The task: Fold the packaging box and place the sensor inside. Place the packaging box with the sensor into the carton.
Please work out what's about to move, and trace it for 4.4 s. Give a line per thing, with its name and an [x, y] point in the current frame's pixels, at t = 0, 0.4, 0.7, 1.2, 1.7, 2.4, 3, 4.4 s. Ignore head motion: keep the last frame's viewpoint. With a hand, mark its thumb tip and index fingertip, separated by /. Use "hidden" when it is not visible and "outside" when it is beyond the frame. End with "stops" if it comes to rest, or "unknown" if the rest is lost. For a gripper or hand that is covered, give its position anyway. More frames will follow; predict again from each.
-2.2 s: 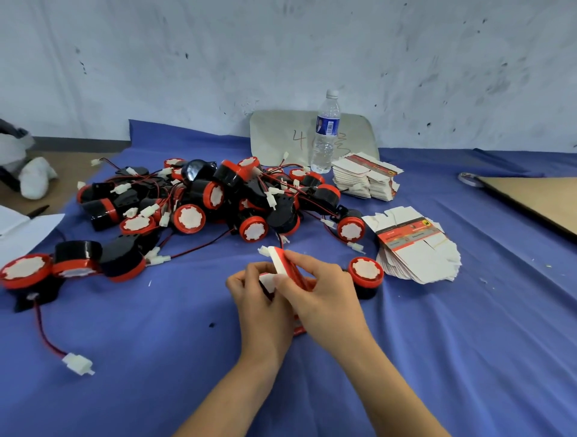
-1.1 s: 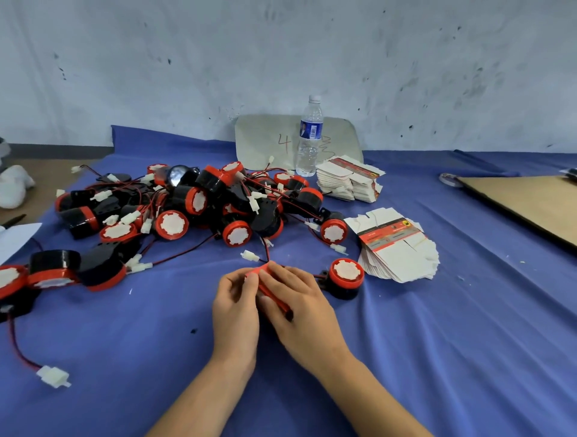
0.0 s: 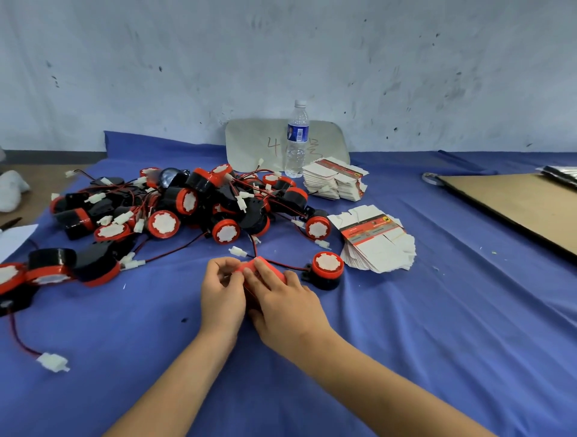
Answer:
red and white packaging box: [260, 274] [272, 302] outside hidden hidden hidden hidden hidden
red and white packaging box: [368, 230] [368, 230] [368, 230] [368, 230] [368, 230] [372, 229] [310, 217] [269, 259]
left hand: [237, 271]/[240, 264] [231, 275]/[236, 269] [252, 280]/[260, 274] [260, 281]/[267, 283] [248, 284]/[262, 279] [258, 288]/[271, 287] [263, 257]/[227, 227] [264, 263]/[238, 228]
right hand: [250, 303]/[245, 261] [268, 321]/[264, 281] [553, 339]/outside [328, 279]/[368, 234] [338, 233]/[345, 240] [362, 240]/[371, 243] [358, 225]/[349, 223] [275, 246]/[271, 212]

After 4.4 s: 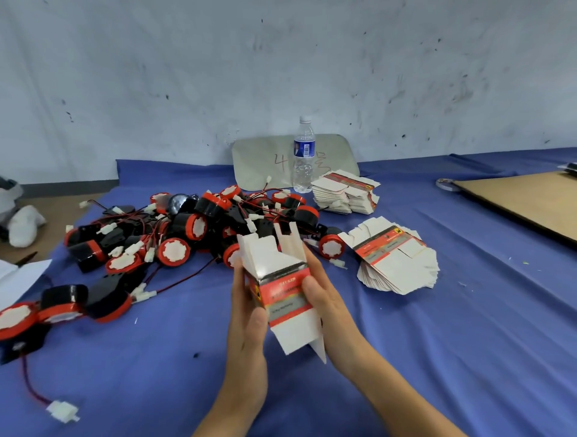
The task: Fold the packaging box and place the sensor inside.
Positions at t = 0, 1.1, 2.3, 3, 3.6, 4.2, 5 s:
red and white packaging box: [283, 290] [285, 307] [296, 320] [299, 317] [248, 282] [291, 306] [285, 302]
red and black wired sensor: [345, 320] [345, 320] [345, 320] [345, 320] [345, 320] [368, 258] [312, 289]
left hand: [278, 298]/[249, 255] [286, 317]/[279, 281] [293, 310]/[280, 257] [292, 322]/[296, 298] [274, 300]/[219, 248] [335, 339]/[352, 298] [313, 332]/[266, 263]
right hand: [289, 277]/[283, 239] [287, 287]/[275, 267] [298, 290]/[279, 283] [325, 285]/[304, 264] [324, 255]/[322, 247] [355, 244]/[379, 249] [307, 281]/[315, 254]

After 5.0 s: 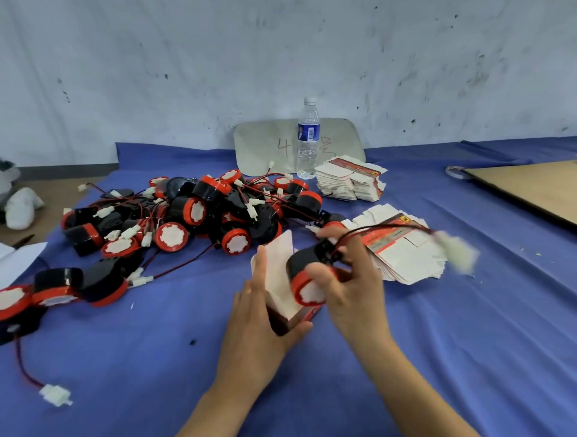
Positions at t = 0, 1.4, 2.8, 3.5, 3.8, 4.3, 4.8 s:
red and white packaging box: [284, 290] [291, 277] [290, 274] [289, 277] [287, 278] [297, 294] [299, 303]
red and black wired sensor: [311, 277] [285, 284] [289, 282] [289, 282] hidden hidden hidden
left hand: [312, 321]/[264, 249] [282, 308]/[295, 284] [287, 303]/[297, 291] [281, 304]/[294, 285] [274, 305]/[288, 280] [311, 320]/[317, 303] [298, 311]/[301, 308]
right hand: [307, 268]/[315, 240] [305, 288]/[299, 276] [288, 276]/[299, 284] [291, 284]/[294, 255] [289, 279]/[286, 281] [301, 265]/[301, 260] [290, 280]/[279, 268]

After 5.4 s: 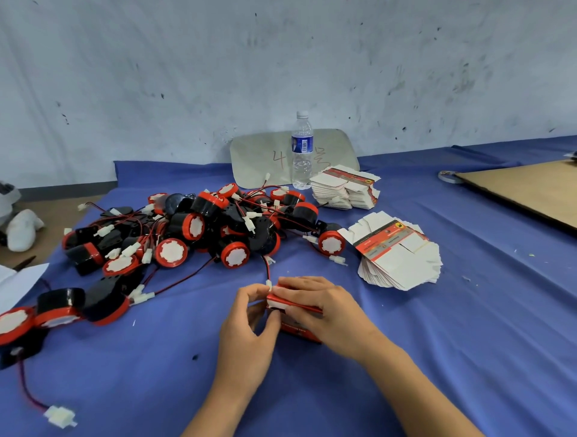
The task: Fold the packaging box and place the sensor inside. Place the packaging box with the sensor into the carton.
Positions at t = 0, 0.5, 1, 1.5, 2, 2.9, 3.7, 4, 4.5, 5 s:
red and white packaging box: [296, 315] [284, 316] [283, 302] [285, 305] [301, 327] outside hidden hidden hidden hidden
red and white packaging box: [384, 240] [384, 240] [384, 240] [384, 240] [384, 240] [384, 240] [384, 240] [386, 234] [297, 242] [274, 272]
left hand: [277, 310]/[275, 292] [261, 296]/[263, 300] [254, 304]/[256, 298] [265, 308]/[277, 291] [329, 345]/[295, 308] [303, 332]/[287, 279] [301, 323]/[303, 283] [303, 319]/[305, 287] [290, 290]/[235, 255] [267, 303]/[230, 255]
right hand: [282, 303]/[269, 289] [274, 310]/[259, 286] [269, 318]/[256, 298] [280, 324]/[275, 292] [316, 295]/[316, 319] outside [364, 262]/[384, 249] [383, 244]/[385, 256] [340, 243]/[338, 234] [305, 257]/[308, 239]

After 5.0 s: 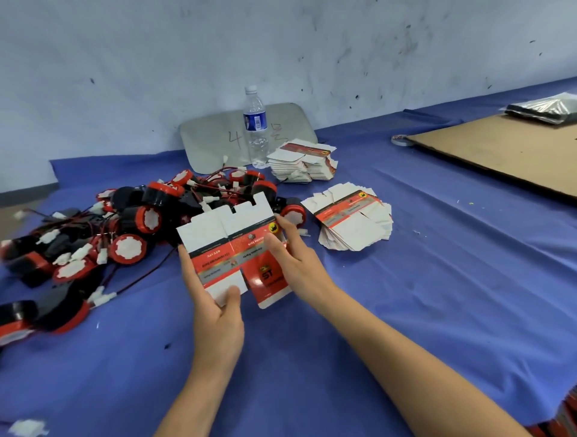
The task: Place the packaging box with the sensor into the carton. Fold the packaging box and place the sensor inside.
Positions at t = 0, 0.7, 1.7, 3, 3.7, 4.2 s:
red and white packaging box: [236, 252] [225, 265] [230, 268] [251, 282] stops
left hand: [233, 283]/[185, 241] [211, 268]/[191, 240] [226, 271]/[184, 246] [262, 301]/[220, 242] [261, 290]/[259, 258] [267, 294]/[260, 273]
right hand: [264, 233]/[267, 216] [241, 263]/[241, 247] [250, 252]/[235, 245] [258, 267]/[231, 220] [275, 238]/[254, 228] [275, 242]/[260, 216]

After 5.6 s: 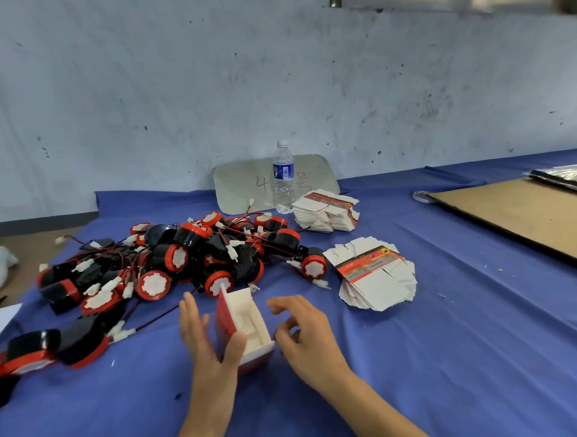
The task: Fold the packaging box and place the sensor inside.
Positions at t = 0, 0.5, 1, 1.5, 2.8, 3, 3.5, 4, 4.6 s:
red and white packaging box: [243, 332] [267, 339] [267, 339] [267, 339] [259, 350] [257, 351] [256, 334] [263, 326] [264, 321]
red and black wired sensor: [287, 241] [287, 241] [287, 241] [306, 287] [262, 333] [264, 336] [272, 334] [273, 321] [267, 326]
left hand: [252, 341]/[193, 290] [243, 321]/[226, 287] [216, 321]/[219, 294] [228, 313]/[198, 283] [282, 327]/[261, 293] [292, 350]/[262, 309] [294, 361]/[279, 313] [284, 363]/[257, 288] [280, 352]/[234, 295]
right hand: [281, 323]/[264, 304] [307, 302]/[311, 281] [295, 302]/[298, 286] [337, 248]/[343, 251] [275, 290]/[280, 291] [249, 342]/[254, 313] [268, 332]/[267, 318] [269, 310]/[272, 302] [281, 311]/[263, 297]

